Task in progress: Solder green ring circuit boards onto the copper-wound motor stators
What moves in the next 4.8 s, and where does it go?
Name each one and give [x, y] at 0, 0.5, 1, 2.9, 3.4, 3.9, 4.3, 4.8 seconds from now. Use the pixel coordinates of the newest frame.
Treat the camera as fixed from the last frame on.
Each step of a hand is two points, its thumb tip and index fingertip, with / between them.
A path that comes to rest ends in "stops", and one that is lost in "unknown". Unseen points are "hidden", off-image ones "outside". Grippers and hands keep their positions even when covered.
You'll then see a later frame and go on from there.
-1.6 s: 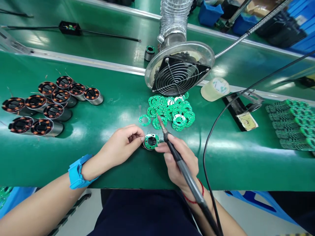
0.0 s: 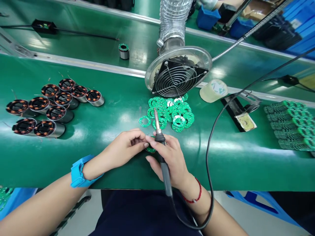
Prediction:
soldering iron: [163, 156] [189, 166] [189, 170] [164, 151] [171, 156] [176, 147] [178, 148] [172, 160]
motor stator with green ring board: [151, 146] [151, 144] [150, 144] [149, 147] [147, 146] [146, 142] [148, 149] [143, 163]
left hand: [147, 141]/[146, 146] [140, 138]/[140, 145] [139, 138]/[140, 143] unknown
right hand: [149, 153]/[146, 137] [173, 160]/[168, 144] [174, 162]/[168, 148] [141, 155]/[145, 136] [161, 148]/[152, 140] [157, 147]/[158, 133] [160, 147]/[160, 133] [154, 155]/[148, 149]

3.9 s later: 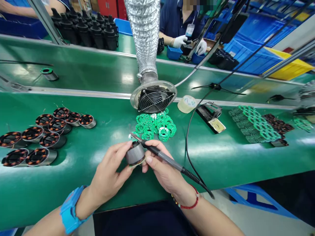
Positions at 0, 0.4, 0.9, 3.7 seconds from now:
soldering iron: [160, 154] [162, 154] [156, 165] [166, 155]
motor stator with green ring board: [135, 154] [138, 163] [127, 174] [152, 163]
left hand: [129, 159]/[134, 142] [139, 159]/[139, 151] [136, 169]/[146, 161] [141, 170]/[143, 155]
right hand: [144, 156]/[145, 145] [148, 156]/[146, 144] [143, 164]/[136, 158] [148, 160]/[149, 146]

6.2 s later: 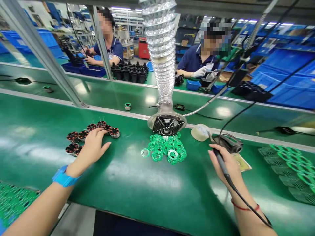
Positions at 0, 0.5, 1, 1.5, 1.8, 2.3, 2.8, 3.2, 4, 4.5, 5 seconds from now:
soldering iron: [220, 159] [182, 174] [161, 164] [181, 182] [182, 178] [183, 177] [186, 180] [186, 181] [187, 181] stops
copper-wound motor stator: [115, 132] [124, 152] [137, 165] [143, 169] [142, 166] [142, 167] [143, 169] stops
left hand: [109, 140]/[109, 131] [128, 159]/[126, 156] [139, 169]/[142, 161] [143, 174]/[150, 165] [144, 171]/[148, 162] [144, 171]/[148, 164] [145, 173]/[149, 165] [147, 174]/[151, 165] stops
right hand: [208, 151]/[206, 145] [172, 172]/[171, 165] [157, 167]/[152, 159] [170, 176]/[167, 172] [171, 172]/[170, 170] [173, 171]/[171, 171] [176, 173]/[174, 174] [177, 175]/[174, 174] [177, 174]/[174, 174] [176, 176]/[174, 175] [177, 177]/[175, 176]

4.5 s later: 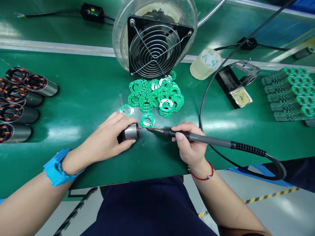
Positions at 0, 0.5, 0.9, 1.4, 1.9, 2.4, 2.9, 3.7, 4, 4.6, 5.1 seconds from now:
soldering iron: [190, 136] [192, 138] [194, 137] [162, 138] [175, 138] [158, 138] [149, 137] [156, 147] [182, 147] [178, 145] [155, 134]
copper-wound motor stator: [129, 132] [130, 133] [129, 132] [130, 132] [134, 143] [138, 138] [137, 139] [138, 139] [139, 138] [138, 138] [140, 134]
green ring circuit board: [148, 120] [148, 120] [148, 120] [148, 120] [149, 129] [139, 134] [138, 139] [138, 138] [139, 137] [139, 137] [141, 134]
left hand: [133, 137]/[137, 125] [134, 136]/[137, 125] [134, 136]/[137, 126] [133, 137]/[138, 125] [137, 152]/[141, 135] [130, 139]/[134, 134] [130, 130]/[133, 135] [133, 129]/[130, 133] [130, 128]/[129, 133] [129, 128]/[128, 133] [126, 136]/[132, 131]
right hand: [174, 131]/[171, 131] [176, 133]/[173, 132] [181, 132]/[176, 130] [155, 139]/[147, 132] [156, 135]/[161, 119] [141, 141]/[135, 126] [137, 145]/[128, 129] [148, 141]/[133, 134] [167, 147]/[160, 130] [166, 144]/[163, 126] [142, 139]/[137, 124]

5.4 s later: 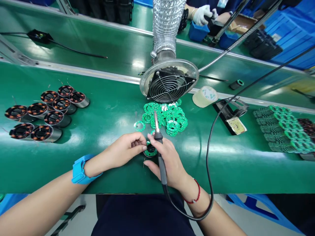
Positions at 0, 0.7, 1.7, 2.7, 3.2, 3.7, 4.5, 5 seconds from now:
soldering iron: [160, 152] [185, 165] [157, 150] [168, 160] [188, 166] [183, 160] [164, 149] [173, 157]
left hand: [146, 146]/[144, 149] [140, 145]/[139, 148] unknown
right hand: [146, 158]/[148, 139] [177, 165]/[169, 151] [142, 157]/[145, 138] [155, 155]/[152, 143] [180, 165]/[169, 154] [171, 156]/[169, 142] [147, 157]/[152, 141] [160, 151]/[156, 152]

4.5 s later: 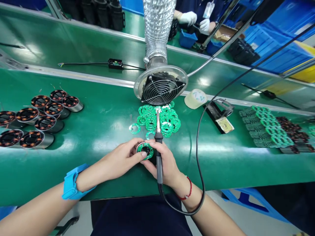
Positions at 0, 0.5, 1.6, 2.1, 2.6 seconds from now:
soldering iron: [159, 149] [167, 157] [157, 153] [170, 159] [163, 150]
copper-wound motor stator: [144, 151] [143, 156] [141, 152] [141, 164] [140, 149]
green ring circuit board: [145, 151] [143, 155] [141, 152] [139, 163] hidden
left hand: [146, 151]/[148, 146] [146, 154]/[152, 146] [146, 151]/[147, 140] [147, 163]/[154, 164] [129, 158]/[147, 146]
right hand: [143, 159]/[147, 143] [155, 152]/[151, 152] [136, 164]/[144, 145] [155, 160]/[158, 153] [152, 152]/[155, 143]

